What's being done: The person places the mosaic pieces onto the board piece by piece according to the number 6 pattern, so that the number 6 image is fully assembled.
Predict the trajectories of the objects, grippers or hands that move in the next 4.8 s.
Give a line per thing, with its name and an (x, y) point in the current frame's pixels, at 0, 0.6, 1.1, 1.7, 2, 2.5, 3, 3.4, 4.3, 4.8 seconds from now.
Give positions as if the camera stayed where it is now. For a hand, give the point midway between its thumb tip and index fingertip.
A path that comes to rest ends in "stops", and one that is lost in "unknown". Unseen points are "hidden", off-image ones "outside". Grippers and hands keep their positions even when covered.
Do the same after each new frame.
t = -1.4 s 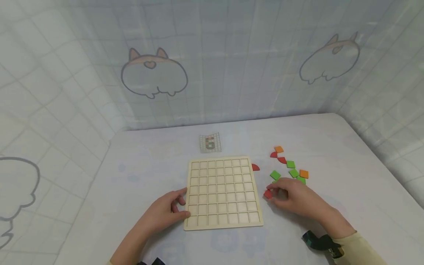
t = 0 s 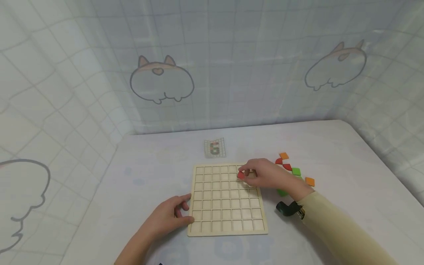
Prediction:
right hand: (236, 179) (228, 178) (227, 178) (226, 179) (226, 179) (245, 168) (284, 173) (299, 177) (305, 183) (307, 185)

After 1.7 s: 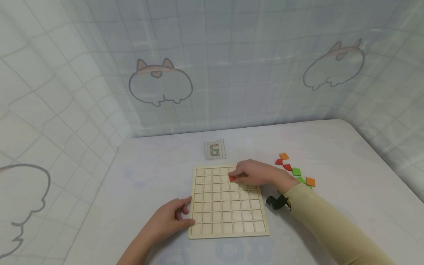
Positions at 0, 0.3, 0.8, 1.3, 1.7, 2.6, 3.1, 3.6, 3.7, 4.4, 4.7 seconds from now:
orange square mosaic piece: (310, 182) (310, 182) hidden hidden hidden (310, 181) (310, 181) (311, 183) (312, 182) (275, 167) (257, 166)
right hand: (226, 180) (226, 180) (245, 169) (284, 173) (299, 178) (306, 184) (308, 185) (309, 187) (310, 187) (272, 171) (253, 170)

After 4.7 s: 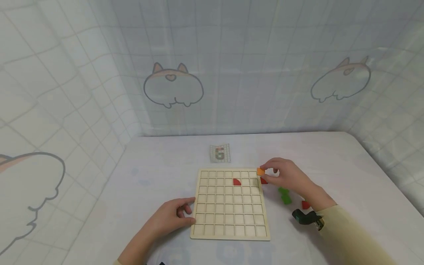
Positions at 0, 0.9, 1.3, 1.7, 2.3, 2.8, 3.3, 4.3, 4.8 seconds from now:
orange square mosaic piece: (260, 172) (232, 175) (228, 180) stops
right hand: (257, 175) (227, 179) (223, 183) (223, 184) (223, 185) (223, 185) (243, 174) (275, 171) (276, 172)

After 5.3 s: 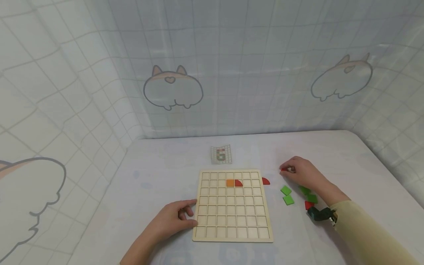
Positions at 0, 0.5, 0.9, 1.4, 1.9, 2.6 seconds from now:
red quarter-circle mosaic piece: (284, 169) (283, 170) (283, 170) (275, 169) (253, 171) (226, 177)
right hand: (277, 173) (276, 175) (276, 174) (267, 169) (244, 173) (216, 179)

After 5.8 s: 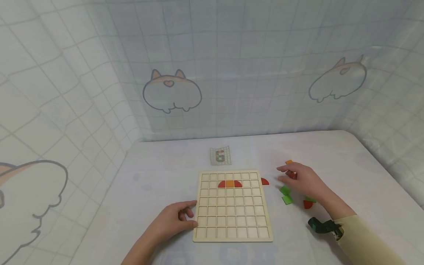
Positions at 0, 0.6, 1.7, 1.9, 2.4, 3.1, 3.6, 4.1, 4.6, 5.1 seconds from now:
green square mosaic piece: (300, 180) (300, 179) (301, 177) (300, 174) (278, 176) (246, 180) (229, 184) (221, 189) (221, 191) (221, 192)
right hand: (274, 176) (294, 178) (297, 181) (296, 179) (273, 179) (239, 183) (223, 189) (214, 193) (214, 196) (214, 197)

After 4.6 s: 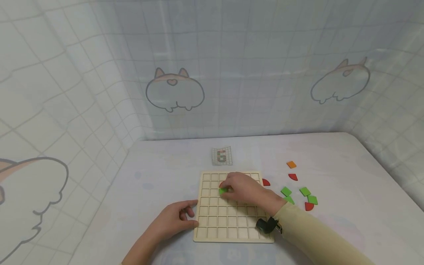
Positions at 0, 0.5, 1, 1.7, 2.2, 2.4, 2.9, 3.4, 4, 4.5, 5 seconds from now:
right hand: (215, 196) (215, 197) (217, 196) (253, 176) (278, 169) (285, 166) stops

